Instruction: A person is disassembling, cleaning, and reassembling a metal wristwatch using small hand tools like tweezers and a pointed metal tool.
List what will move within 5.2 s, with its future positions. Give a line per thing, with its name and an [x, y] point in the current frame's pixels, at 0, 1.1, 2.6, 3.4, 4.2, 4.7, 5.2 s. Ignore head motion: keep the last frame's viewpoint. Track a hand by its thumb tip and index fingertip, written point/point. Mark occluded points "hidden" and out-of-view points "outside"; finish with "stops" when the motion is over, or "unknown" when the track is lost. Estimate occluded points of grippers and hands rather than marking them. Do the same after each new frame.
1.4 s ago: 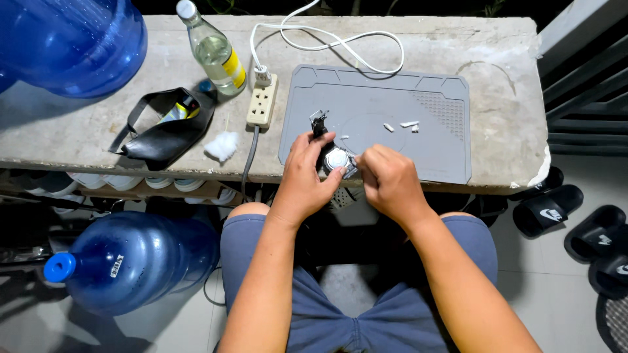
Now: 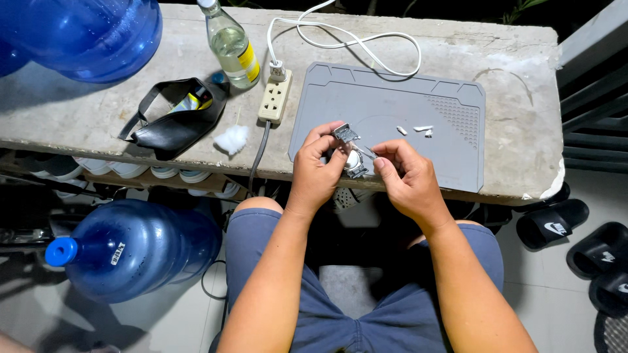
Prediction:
metal tweezers: [365, 152] [363, 157] [372, 167] [368, 159] [374, 173] stops
left hand: [347, 146]/[349, 147] [350, 153]/[353, 153] [370, 190]/[351, 132] [372, 188]/[354, 133] [367, 191]/[356, 131] stops
right hand: [378, 159]/[372, 151] [371, 158]/[366, 158] [386, 171]/[373, 170] [381, 162]/[368, 158] [390, 175]/[375, 174] stops

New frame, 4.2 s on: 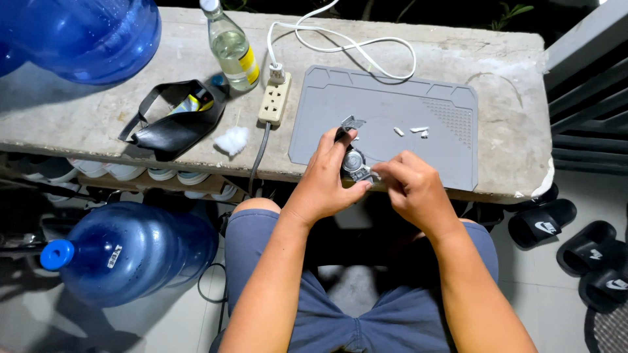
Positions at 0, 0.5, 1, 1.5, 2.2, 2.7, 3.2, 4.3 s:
metal tweezers: [373, 174] [371, 175] [372, 175] [367, 159] [375, 154] [378, 157] [371, 158] [424, 154]
left hand: [367, 191]/[356, 132] [365, 190]/[358, 130] [364, 190]/[358, 131] [364, 189]/[359, 131] [366, 185]/[357, 133] [366, 173]/[355, 134] [365, 155]/[363, 140] [347, 153]/[357, 150]
right hand: [389, 175]/[374, 174] [387, 175]/[376, 178] [387, 172]/[375, 176] [388, 162]/[375, 166] [388, 158]/[379, 155] [389, 159]/[382, 156] [381, 157]/[372, 156] [406, 157]/[401, 141]

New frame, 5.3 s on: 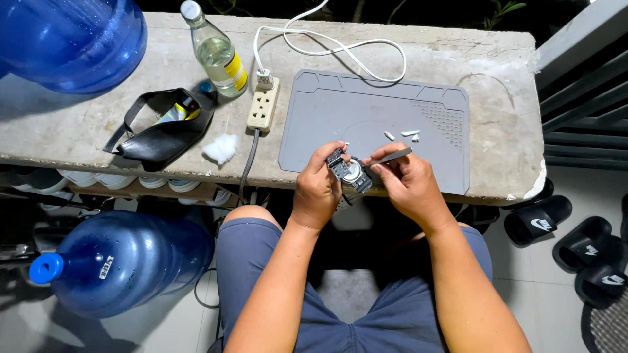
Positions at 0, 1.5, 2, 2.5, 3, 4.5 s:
metal tweezers: [390, 157] [386, 164] [388, 161] [386, 166] [383, 164] [409, 153]
left hand: [337, 163]/[349, 160] [343, 160]/[352, 157] [339, 159]/[350, 160] [337, 162]/[346, 164] [336, 163]/[345, 165] [350, 159]/[350, 162]
right hand: [368, 164]/[368, 156] [374, 171]/[371, 164] [373, 168]/[371, 162] [373, 171]/[371, 166] [372, 171]/[370, 166] [387, 157]/[390, 153]

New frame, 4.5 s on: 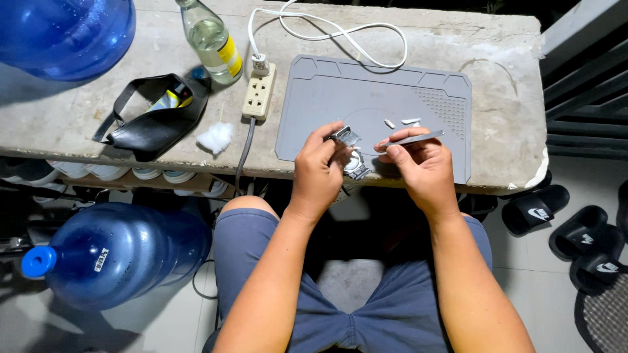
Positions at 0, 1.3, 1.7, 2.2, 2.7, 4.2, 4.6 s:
metal tweezers: [410, 140] [437, 142] [413, 170] [423, 170] [419, 168] hidden hidden
small white cotton wad: hidden [326, 136] [380, 169] [392, 168] [387, 166] [390, 160] [394, 162]
left hand: [349, 147]/[349, 150] [319, 141]/[319, 134] [367, 174]/[375, 168] [376, 170]/[387, 166] [377, 168]/[381, 168] [373, 160]/[375, 157] [380, 163]/[381, 160]
right hand: [388, 145]/[391, 140] [422, 137]/[413, 140] [384, 171]/[386, 167] [398, 163]/[396, 166] [395, 161]/[393, 165] [398, 165]/[392, 165] [401, 163]/[398, 163]

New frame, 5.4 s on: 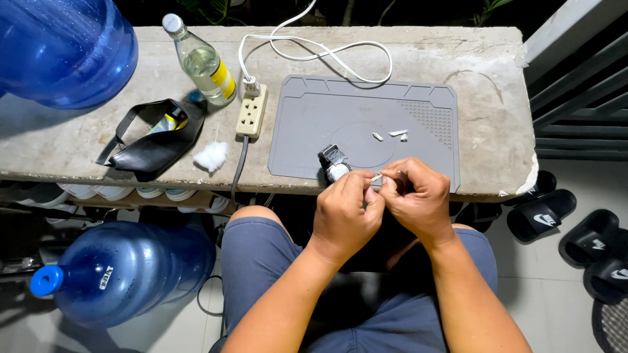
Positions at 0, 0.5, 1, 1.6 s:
small white cotton wad: [377, 178] [371, 176] [390, 146] hidden
left hand: [368, 188]/[368, 189] [357, 184]/[359, 184] [376, 160]/[379, 153] [380, 166]/[389, 151]
right hand: [387, 175]/[387, 177] [403, 171]/[401, 173] [417, 160]/[412, 164] [405, 167]/[402, 173]

